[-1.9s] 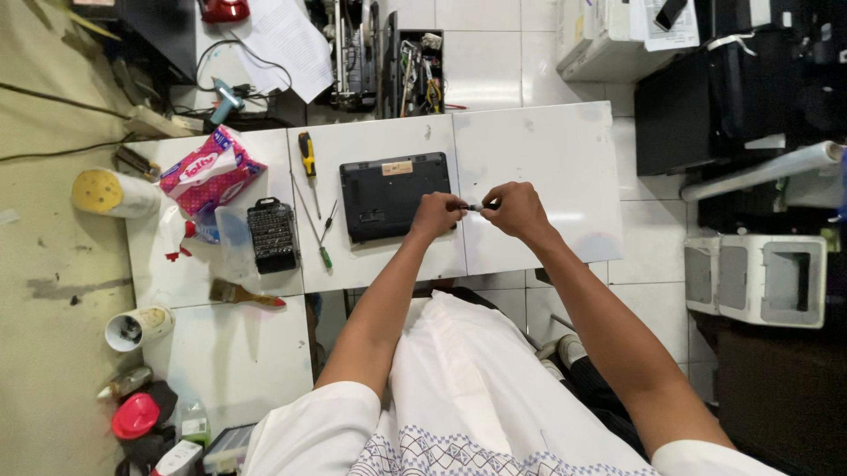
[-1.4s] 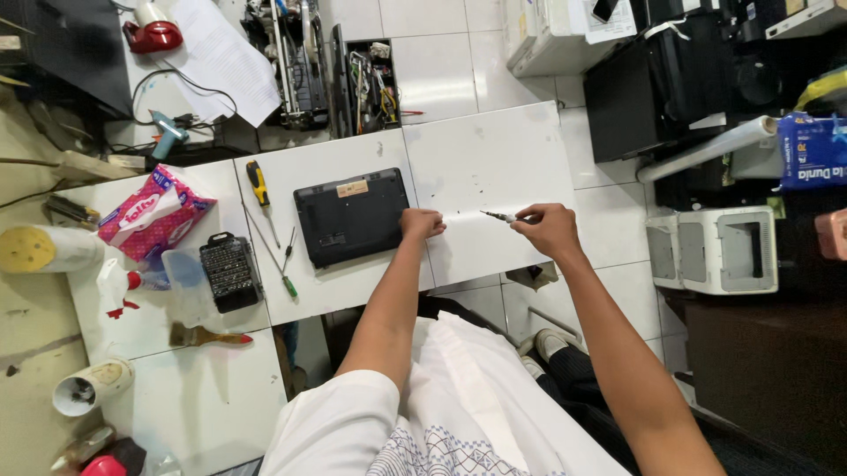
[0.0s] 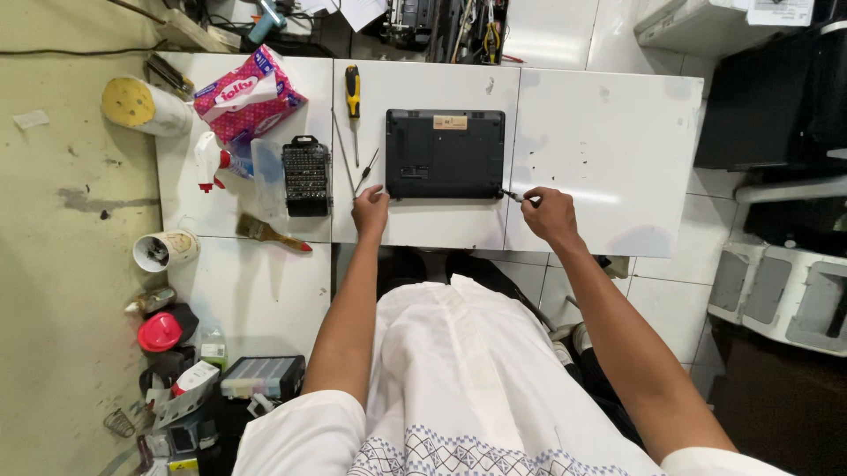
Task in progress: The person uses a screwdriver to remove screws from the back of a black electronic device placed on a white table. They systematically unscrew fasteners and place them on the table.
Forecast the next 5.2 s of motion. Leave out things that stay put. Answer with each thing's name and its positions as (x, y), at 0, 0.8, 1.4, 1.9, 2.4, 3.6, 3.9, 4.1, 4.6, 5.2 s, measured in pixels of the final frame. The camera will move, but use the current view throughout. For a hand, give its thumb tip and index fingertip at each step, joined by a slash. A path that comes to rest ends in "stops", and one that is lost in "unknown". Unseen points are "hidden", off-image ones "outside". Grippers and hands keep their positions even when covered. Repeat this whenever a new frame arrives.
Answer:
black and silver precision screwdriver: (521, 198) (447, 212) (431, 219) (429, 217) (424, 215) (485, 189) (485, 191) stops
left hand: (385, 198)/(381, 187) (393, 209)/(392, 196) (396, 211)/(395, 200) (398, 211)/(396, 200) (400, 210)/(397, 199) (412, 183)/(397, 195) (410, 181)/(399, 192) (408, 176)/(401, 182) (403, 166)/(404, 172) (403, 169)/(402, 174)
right hand: (525, 205)/(524, 198) (452, 217)/(451, 208) (435, 223)/(434, 217) (432, 220)/(431, 214) (429, 220)/(427, 214) (487, 201)/(490, 192) (487, 202)/(489, 193) stops

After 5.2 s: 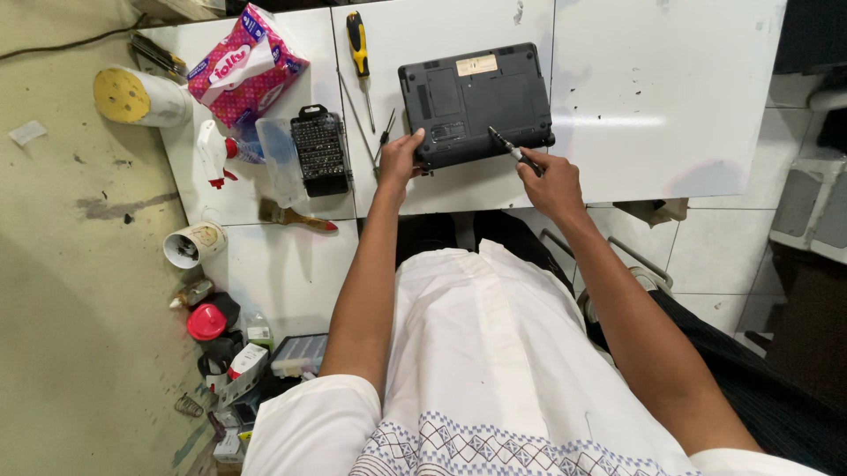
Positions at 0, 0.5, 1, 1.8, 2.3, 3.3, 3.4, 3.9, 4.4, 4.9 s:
black and silver precision screwdriver: (516, 152) (488, 171) (450, 175) (432, 167) (443, 169) (552, 128) (552, 128) (551, 127) (497, 157) (471, 177)
left hand: (424, 131)/(424, 135) (427, 140)/(424, 140) (431, 144)/(424, 141) (431, 145)/(424, 143) (429, 148)/(422, 147) (431, 146)/(430, 148) (432, 146)/(430, 148) (437, 150)/(435, 154) stops
right hand: (519, 165)/(520, 147) (498, 182)/(492, 163) (459, 182)/(453, 174) (440, 176)/(444, 180) (447, 173)/(452, 177) (555, 140)/(559, 132) (557, 138)/(559, 132) (557, 139)/(559, 131) (508, 171)/(502, 154) (479, 186)/(479, 172)

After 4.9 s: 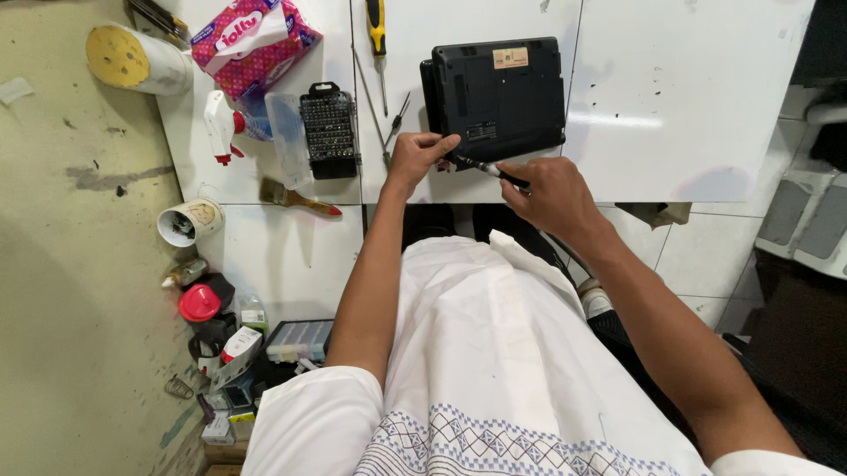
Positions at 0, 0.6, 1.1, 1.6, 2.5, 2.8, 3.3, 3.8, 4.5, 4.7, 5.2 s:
small black laptop: (500, 100) (503, 101) (499, 104) (505, 103) (513, 96) (513, 95) (515, 96) (514, 96) (499, 97) (495, 97) (490, 128)
black and silver precision screwdriver: (492, 169) (483, 173) (491, 172) (489, 170) hidden hidden hidden (501, 160) (502, 163) (517, 152) (576, 125)
left hand: (459, 137)/(454, 142) (462, 143)/(456, 145) (456, 146)/(451, 148) (466, 144)/(459, 145) (486, 136)/(473, 140) (486, 134)/(473, 138) (485, 137)/(474, 140) (484, 134)/(473, 140) (450, 133)/(442, 135) (444, 136)/(437, 132) (431, 158)/(429, 150)
right hand: (501, 180)/(501, 165) (489, 184)/(489, 173) (502, 181)/(498, 166) (511, 184)/(497, 168) (514, 162)/(518, 166) (517, 163)/(522, 163) (517, 156)/(522, 158) (512, 163)/(516, 163) (508, 165)/(506, 158) (521, 154)/(522, 147) (585, 135)/(586, 126)

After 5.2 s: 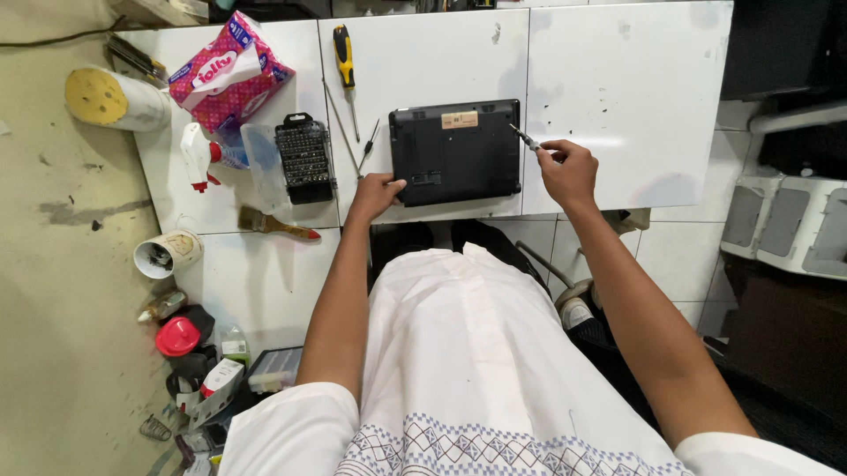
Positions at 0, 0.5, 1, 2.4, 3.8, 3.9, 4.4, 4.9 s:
black and silver precision screwdriver: (532, 144) (542, 150) (545, 148) (528, 149) (525, 160) (525, 160) (533, 188) (543, 199)
left hand: (404, 182)/(401, 175) (406, 194)/(401, 179) (403, 194)/(400, 180) (408, 179)/(393, 168) (424, 168)/(396, 154) (424, 168)/(396, 154) (422, 164)/(394, 155) (425, 174)/(398, 154)
right hand: (541, 153)/(541, 145) (546, 157)/(547, 150) (545, 156)/(547, 151) (529, 162)/(530, 157) (534, 169)/(530, 161) (536, 168)/(531, 161) (541, 195)/(537, 188) (552, 204)/(546, 197)

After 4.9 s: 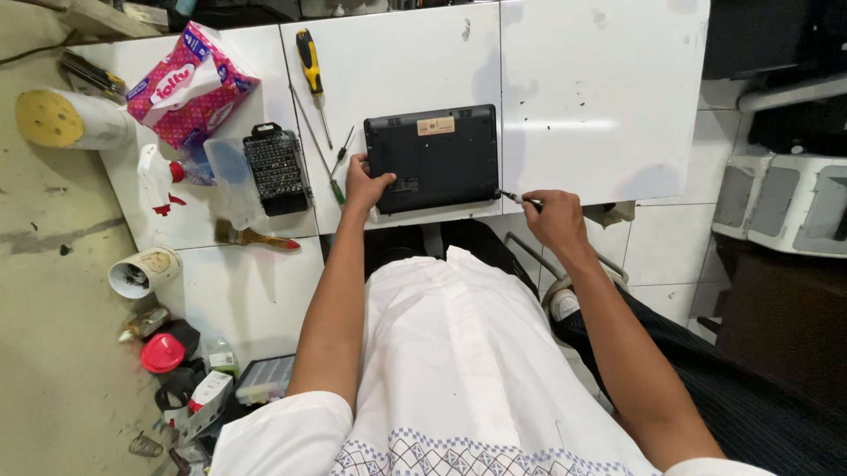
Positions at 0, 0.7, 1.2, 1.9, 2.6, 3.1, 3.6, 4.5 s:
black and silver precision screwdriver: (520, 200) (513, 193) (487, 165) (490, 148) (481, 140) (483, 140) (479, 142) (490, 138)
right hand: (529, 205)/(523, 197) (522, 200)/(520, 193) (494, 171)/(491, 164) (496, 155)/(494, 150) (483, 140)/(497, 151) (494, 138)/(502, 146) (489, 146)/(498, 155) (498, 141)/(499, 140)

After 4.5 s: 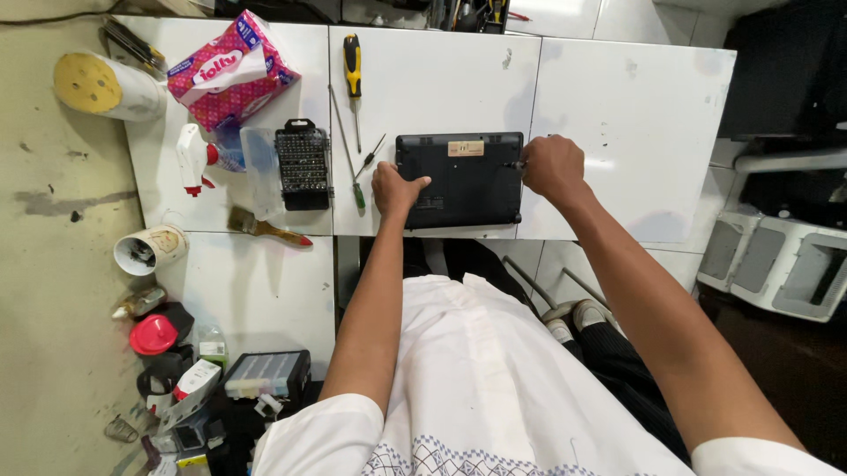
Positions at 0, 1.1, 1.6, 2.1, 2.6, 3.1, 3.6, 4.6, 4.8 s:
black and silver precision screwdriver: (520, 164) (515, 168) (517, 169) (519, 170) (514, 167) (514, 167) (510, 167) (535, 175) (546, 182)
left hand: (427, 181)/(395, 171) (426, 178)/(389, 158) (427, 180)/(393, 157) (427, 181)/(394, 158) (427, 181)/(393, 156) (427, 181)/(393, 158) (427, 181)/(393, 158) (471, 174)/(467, 153) (492, 170)/(493, 165)
right hand: (528, 167)/(529, 167) (520, 166)/(535, 179) (517, 172)/(522, 174) (524, 167)/(539, 181) (518, 166)/(516, 170) (522, 166)/(534, 176) (516, 169)/(515, 165) (539, 179)/(540, 173) (550, 186)/(552, 180)

